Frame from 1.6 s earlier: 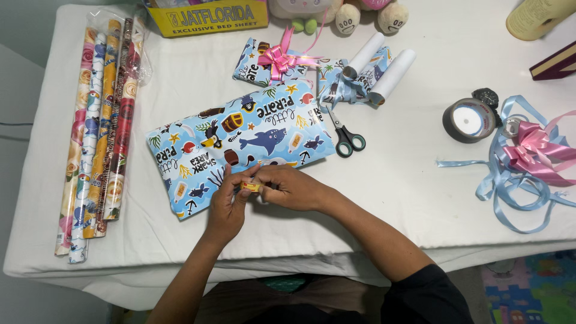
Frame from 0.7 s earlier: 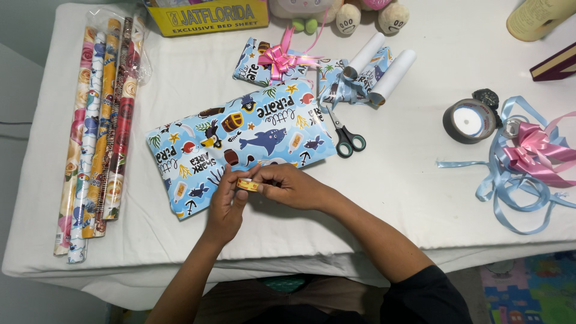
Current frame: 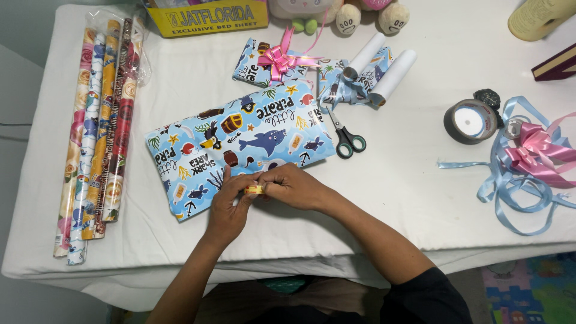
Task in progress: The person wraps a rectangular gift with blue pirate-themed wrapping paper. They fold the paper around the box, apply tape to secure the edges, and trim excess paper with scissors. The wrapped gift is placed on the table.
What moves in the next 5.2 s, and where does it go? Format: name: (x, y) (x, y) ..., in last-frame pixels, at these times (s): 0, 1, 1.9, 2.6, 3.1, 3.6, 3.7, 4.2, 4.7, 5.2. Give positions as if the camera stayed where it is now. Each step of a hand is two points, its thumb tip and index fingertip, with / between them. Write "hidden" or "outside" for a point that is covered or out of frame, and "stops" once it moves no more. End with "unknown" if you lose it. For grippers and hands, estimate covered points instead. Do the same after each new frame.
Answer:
left hand: (257, 193)/(255, 184) (251, 196)/(237, 169) (257, 201)/(252, 202) (256, 200)/(251, 203) (255, 201)/(257, 203) (255, 200)/(251, 205) (257, 202)/(253, 206) (257, 201)/(259, 202) (258, 202)/(257, 206) (257, 199)/(262, 197)
right hand: (263, 188)/(264, 195) (258, 194)/(239, 177) (264, 196)/(255, 191) (265, 197)/(256, 193) (265, 201)/(256, 191) (265, 200)/(257, 193) (265, 195)/(259, 191) (265, 199)/(257, 191) (266, 194)/(260, 193) (266, 199)/(257, 191)

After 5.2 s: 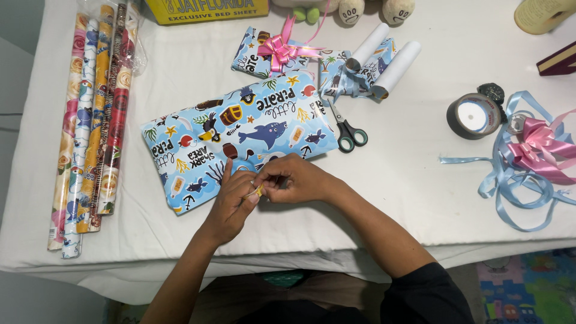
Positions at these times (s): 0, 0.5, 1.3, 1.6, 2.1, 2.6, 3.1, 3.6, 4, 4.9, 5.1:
left hand: (257, 194)/(262, 192) (256, 195)/(265, 188) (258, 195)/(261, 196) (257, 195)/(260, 198) (255, 192)/(258, 192) (265, 197)/(256, 191) (268, 198)/(255, 193) (267, 197)/(252, 194) (269, 198)/(256, 193) (261, 195)/(260, 194) (260, 200)/(259, 198)
right hand: (266, 194)/(257, 186) (264, 190)/(256, 183) (265, 192)/(258, 190) (266, 190)/(258, 187) (267, 182)/(258, 174) (265, 185)/(258, 178) (261, 184)/(266, 177) (264, 177)/(259, 176) (262, 183)/(259, 178) (260, 174)/(262, 180) (262, 172)/(262, 183)

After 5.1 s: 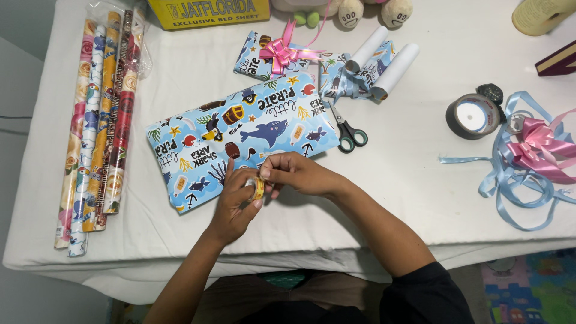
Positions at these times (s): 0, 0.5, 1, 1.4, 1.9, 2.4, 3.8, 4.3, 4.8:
small yellow tape roll: (257, 189) (255, 190) (256, 192) (260, 191) (277, 187) (281, 179) (272, 184) stops
left hand: (262, 201)/(261, 199) (254, 196)/(254, 203) (252, 198)/(255, 204) (249, 196)/(263, 192) (257, 193)/(258, 182) (255, 188)/(259, 174) (253, 185)/(257, 173) (255, 185)/(262, 170) (257, 186)/(264, 168)
right hand: (264, 173)/(264, 184) (267, 169)/(268, 179) (264, 169)/(266, 181) (288, 168)/(277, 165) (283, 196)/(283, 186) (281, 189)/(289, 176) (267, 193)/(281, 189) stops

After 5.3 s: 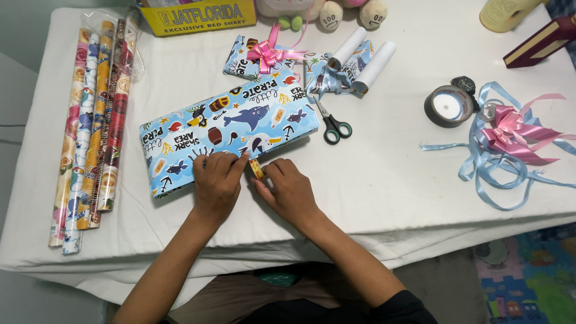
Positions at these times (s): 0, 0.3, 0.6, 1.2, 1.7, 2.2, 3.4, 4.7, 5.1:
small yellow tape roll: (256, 168) (255, 168) (249, 166) (251, 163) (252, 166) (254, 166) (254, 175) (246, 176) (246, 177)
scissors with black and green handles: (329, 122) (329, 122) (329, 122) (329, 122) (329, 122) (329, 122) (329, 120) (322, 184) (301, 204)
left hand: (233, 169)/(246, 153) (235, 169)/(246, 153) (227, 163)/(239, 149) (238, 158)/(247, 134) (240, 157)/(247, 134) (245, 163)/(250, 142) (263, 184)/(252, 182) (256, 184)/(246, 184) (255, 185)/(244, 186)
right hand: (257, 184)/(265, 174) (255, 181)/(263, 170) (245, 186)/(260, 167) (252, 177)/(255, 163) (252, 177)/(256, 166) (252, 176)/(260, 169) (331, 128)/(335, 121) (330, 203)/(318, 191) (309, 226)/(299, 205)

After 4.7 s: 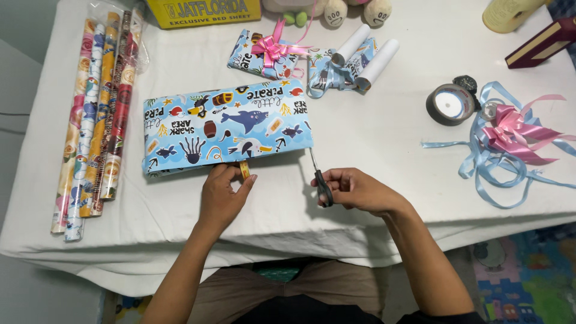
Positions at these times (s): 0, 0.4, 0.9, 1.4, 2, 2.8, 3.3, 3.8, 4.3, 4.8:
large gift box in blue pirate paper: (228, 125) (224, 127) (221, 125) (222, 124) (220, 122) (219, 123) (221, 119) (231, 108) stops
small yellow tape roll: (245, 170) (244, 171) (239, 173) (238, 172) (236, 175) (246, 186) stops
scissors with black and green handles: (320, 179) (298, 199) (268, 177) (261, 175) (255, 172) (294, 165) hidden hidden hidden (302, 148)
left hand: (254, 178)/(245, 179) (253, 180)/(242, 181) (250, 183)/(237, 184) (242, 184)/(232, 187) (239, 181)/(230, 178) (227, 169)/(214, 164) (218, 155)/(220, 142) (230, 130)/(230, 119) (227, 130)/(228, 119) (241, 141)/(240, 130)
right hand: (327, 199)/(315, 187) (306, 220)/(296, 201) (282, 197)/(278, 187) (273, 195)/(267, 184) (273, 189)/(264, 179) (320, 173)/(316, 170) (324, 160)/(322, 153) (269, 141)/(268, 135) (252, 127)/(244, 115) (256, 141)/(243, 130)

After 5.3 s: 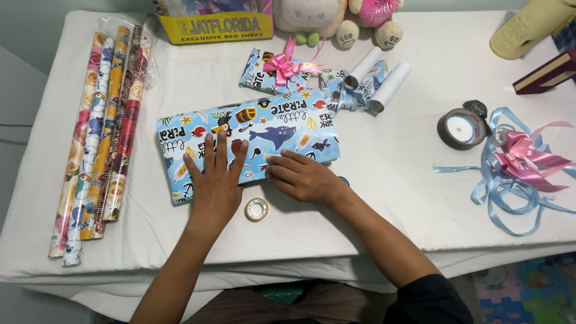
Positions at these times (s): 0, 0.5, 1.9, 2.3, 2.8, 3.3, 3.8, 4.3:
left hand: (238, 183)/(244, 140) (231, 179)/(243, 142) (256, 221)/(258, 210) (257, 224)/(259, 214) (258, 224)/(261, 215) (259, 225)/(262, 217) (259, 226)/(261, 216) (258, 223)/(257, 216)
right hand: (278, 180)/(268, 173) (287, 165)/(270, 144) (264, 223)/(257, 197) (269, 210)/(259, 194) (269, 212)/(260, 203) (271, 214)/(267, 208) (271, 210)/(275, 205) (270, 209)/(272, 204)

